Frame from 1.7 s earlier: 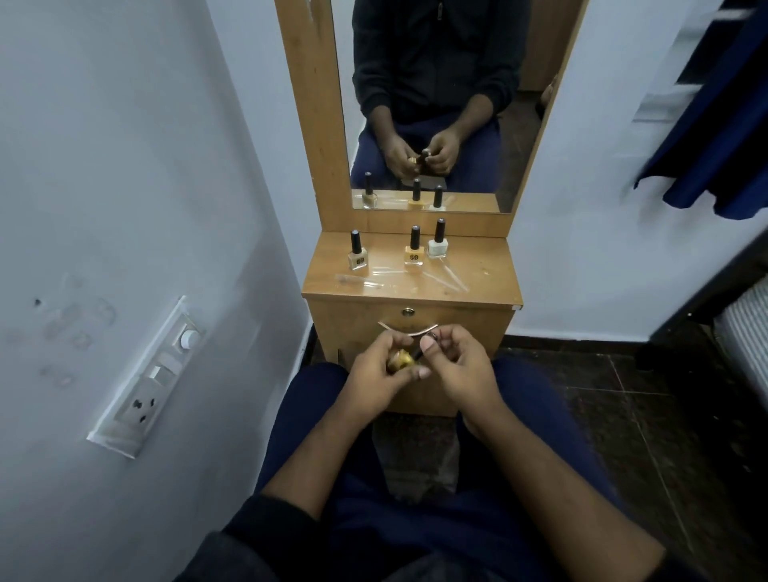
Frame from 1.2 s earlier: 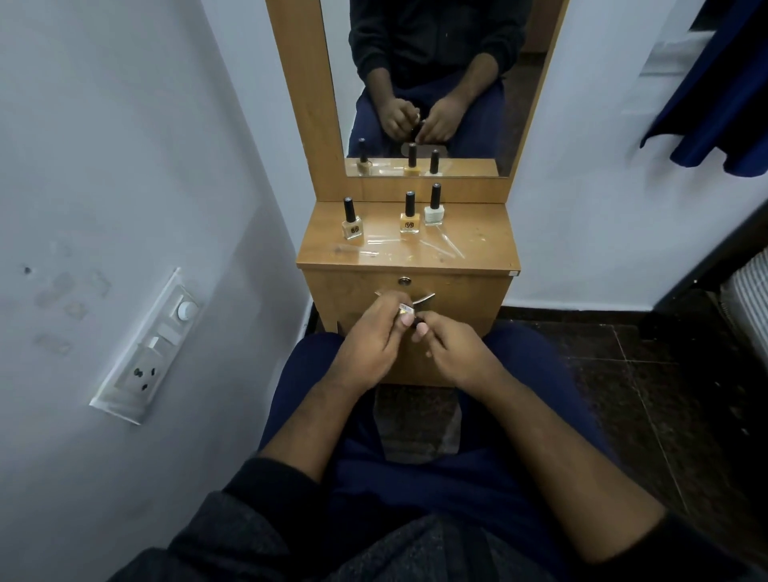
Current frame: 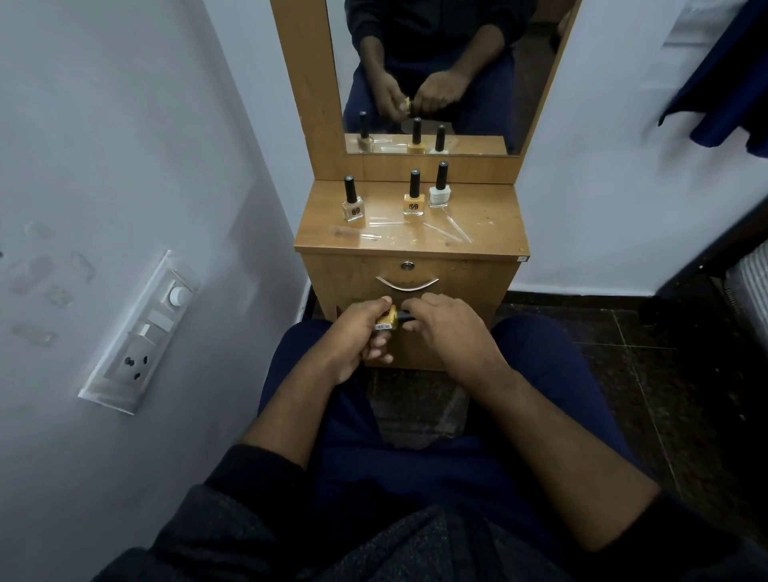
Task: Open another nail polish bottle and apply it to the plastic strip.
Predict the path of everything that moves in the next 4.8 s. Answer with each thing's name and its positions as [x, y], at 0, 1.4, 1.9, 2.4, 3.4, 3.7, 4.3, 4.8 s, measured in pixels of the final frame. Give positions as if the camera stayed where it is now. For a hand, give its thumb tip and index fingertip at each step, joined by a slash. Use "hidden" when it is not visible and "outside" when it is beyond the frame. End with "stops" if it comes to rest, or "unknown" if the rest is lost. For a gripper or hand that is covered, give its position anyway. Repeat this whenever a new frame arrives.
gold nail polish bottle: [386, 319] [406, 305] [390, 316] [406, 304] [397, 314] stops
black nail polish cap with brush: [404, 316] [425, 317] [412, 312] [424, 317] [432, 305] [422, 308] [423, 304] [430, 302]
left hand: [390, 297]/[398, 322] [409, 305]/[414, 311] [395, 294]/[396, 324] [411, 305]/[414, 306] [399, 290]/[404, 316] stops
right hand: [408, 322]/[404, 310] [426, 298]/[419, 332] [410, 312]/[410, 313] [427, 295]/[412, 331] [413, 301]/[414, 290] [428, 290]/[428, 324] [426, 288]/[421, 294] [416, 307]/[420, 304]

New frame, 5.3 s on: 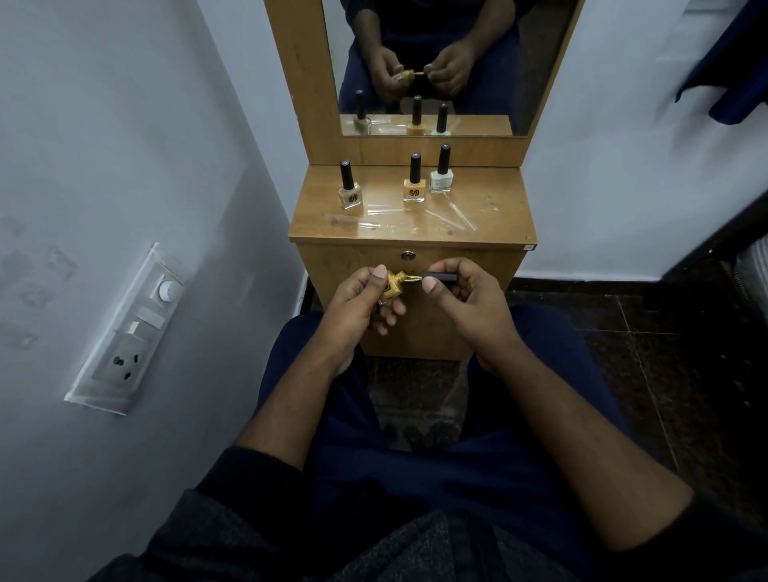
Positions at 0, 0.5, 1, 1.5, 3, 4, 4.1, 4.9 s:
gold nail polish bottle: [390, 287] [387, 267] [397, 240] [396, 243] [346, 370] hidden hidden [367, 349]
black nail polish cap with brush: [439, 277] [442, 250] hidden hidden hidden hidden hidden hidden
left hand: [384, 268]/[397, 285] [380, 259]/[387, 262] [394, 243]/[398, 242] [397, 251]/[392, 237] [354, 378]/[345, 375] unknown
right hand: [427, 281]/[430, 271] [451, 251]/[447, 241] [437, 237]/[430, 230] [432, 239]/[423, 233] [386, 371]/[390, 380] unknown

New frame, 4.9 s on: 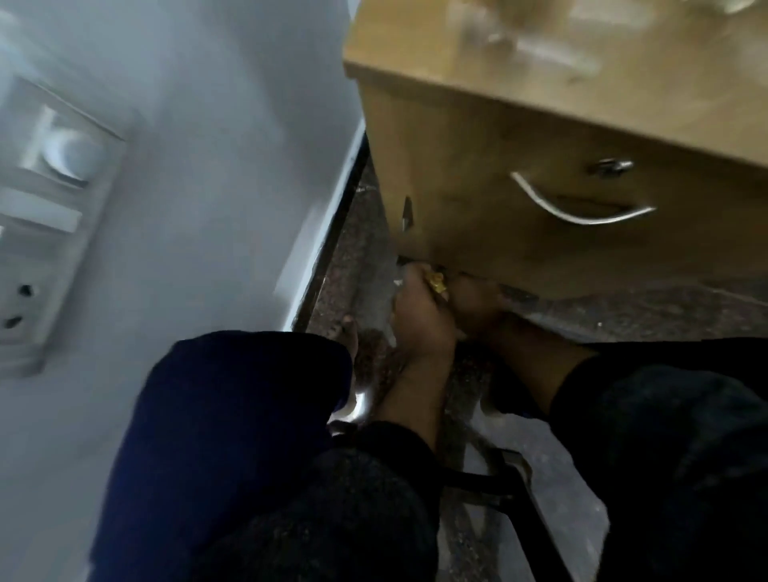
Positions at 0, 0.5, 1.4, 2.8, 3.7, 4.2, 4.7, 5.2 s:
gold nail polish bottle: [436, 283] [456, 294] [618, 124] outside outside stops
black nail polish cap with brush: hidden [493, 296] outside outside outside outside outside outside
clear plastic strip: [612, 12] [612, 12] [612, 12] [612, 12] [612, 12] [612, 12] [713, 51] [690, 110]
left hand: [432, 293]/[426, 279] [467, 322]/[457, 285] [679, 152]/[667, 24] outside outside outside outside/[700, 20] [746, 140]/[681, 98]
right hand: [444, 291]/[441, 285] [494, 302]/[492, 285] outside outside outside outside outside outside

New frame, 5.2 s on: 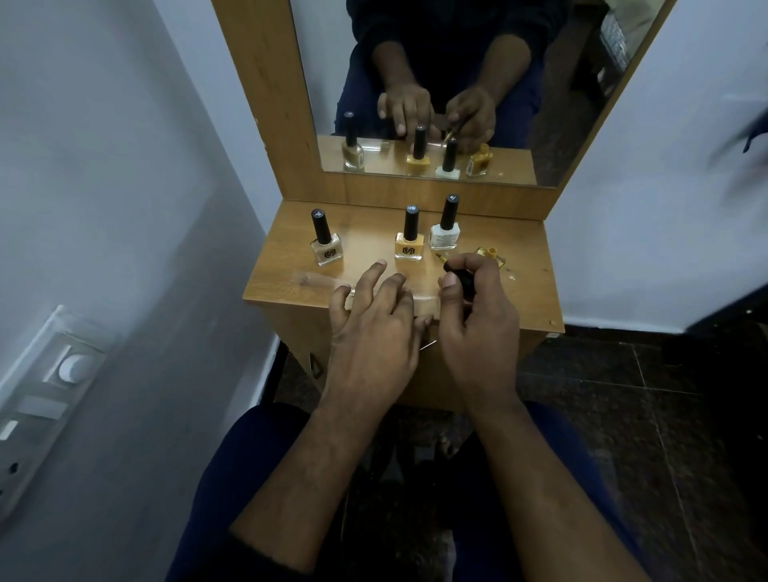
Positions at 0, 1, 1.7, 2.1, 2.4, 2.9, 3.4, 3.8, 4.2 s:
black nail polish cap with brush: [463, 281] [489, 278] [528, 285] [475, 314] [457, 321] [446, 318] [446, 318] [447, 320] [461, 312]
clear plastic strip: [420, 298] [427, 310] [427, 285] [397, 326] [388, 334] [389, 331] [393, 328] [395, 327] [398, 323]
left hand: [423, 315]/[405, 297] [419, 301]/[417, 295] [413, 277]/[412, 283] [374, 324]/[385, 329] [373, 319]/[382, 326] [376, 314]/[382, 320] [379, 313]/[385, 320] stops
right hand: [450, 275]/[452, 259] [475, 277]/[480, 260] [510, 276]/[508, 268] [458, 314]/[460, 292] [438, 320]/[440, 305] [428, 317]/[430, 302] [429, 316]/[430, 303] [432, 317]/[431, 304] [444, 309]/[445, 295]

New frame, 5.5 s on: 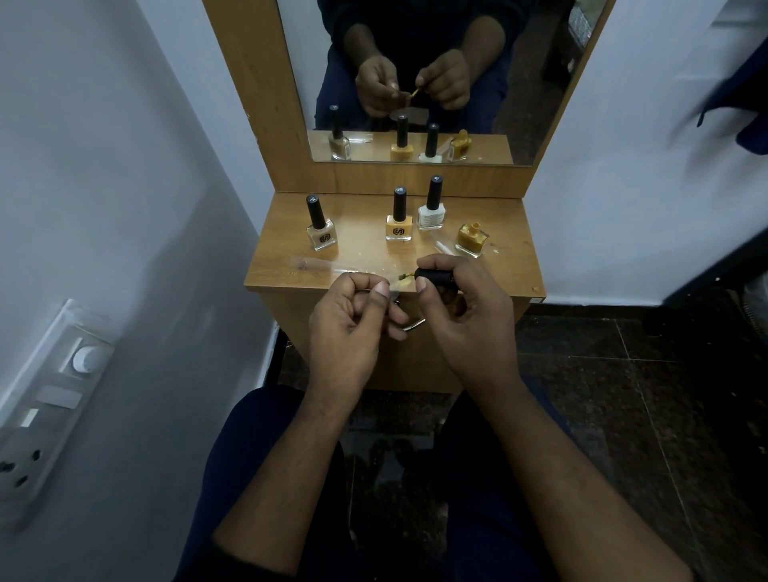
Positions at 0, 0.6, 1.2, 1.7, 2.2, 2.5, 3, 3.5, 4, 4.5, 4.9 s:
black nail polish cap with brush: [437, 277] [443, 272] [431, 281] [431, 277] [455, 272] [458, 270] [456, 266] [469, 262] [485, 258] [522, 254] [521, 246]
clear plastic strip: [396, 289] [397, 289] [396, 289] [397, 288] [396, 288] [397, 283] [397, 273] [412, 276] [393, 270] stops
left hand: [381, 284]/[386, 287] [382, 285]/[389, 289] [381, 285]/[388, 287] [382, 283]/[389, 286] [379, 281]/[386, 284] [381, 280]/[386, 282] [385, 264]/[381, 267] [412, 263]/[406, 255] [423, 253]/[405, 250] [472, 243]/[445, 215] [499, 241]/[461, 206]
right hand: [424, 284]/[425, 264] [430, 279]/[429, 257] [419, 287]/[418, 268] [422, 285]/[420, 264] [441, 273]/[440, 257] [443, 272]/[443, 253] [442, 268]/[444, 246] [455, 261]/[458, 238] [470, 255]/[472, 236] [509, 254]/[518, 228] [509, 248]/[520, 223]

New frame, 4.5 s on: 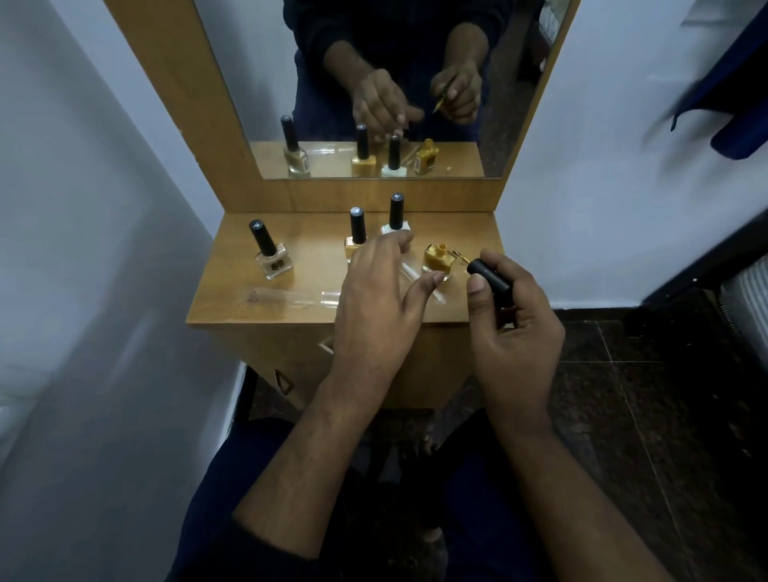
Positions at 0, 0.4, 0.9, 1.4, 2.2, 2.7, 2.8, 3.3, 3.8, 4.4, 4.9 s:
gold nail polish bottle: [438, 260] [438, 260] [438, 257] [404, 285] [338, 403] [350, 397] [352, 396] [357, 403] [357, 419] [342, 420] [338, 431]
black nail polish cap with brush: [491, 281] [490, 271] [485, 268] [492, 290] [445, 402] [446, 391] [443, 392] [414, 393] [404, 400] [385, 414] [375, 424]
left hand: [438, 268]/[407, 237] [467, 264]/[425, 225] [459, 257]/[420, 226] [424, 295]/[380, 243] [371, 415]/[306, 364] [378, 412]/[319, 357] [380, 412]/[321, 356] [380, 416]/[346, 371] [347, 425]/[364, 381] [315, 390]/[352, 406] [318, 387]/[354, 410]
right hand: [477, 281]/[486, 252] [477, 273]/[488, 245] [475, 269]/[486, 243] [484, 284]/[473, 272] [425, 389]/[419, 389] [426, 382]/[425, 378] [422, 384]/[422, 381] [396, 399]/[395, 372] [403, 410]/[385, 394] [377, 428]/[370, 405] [371, 435]/[361, 411]

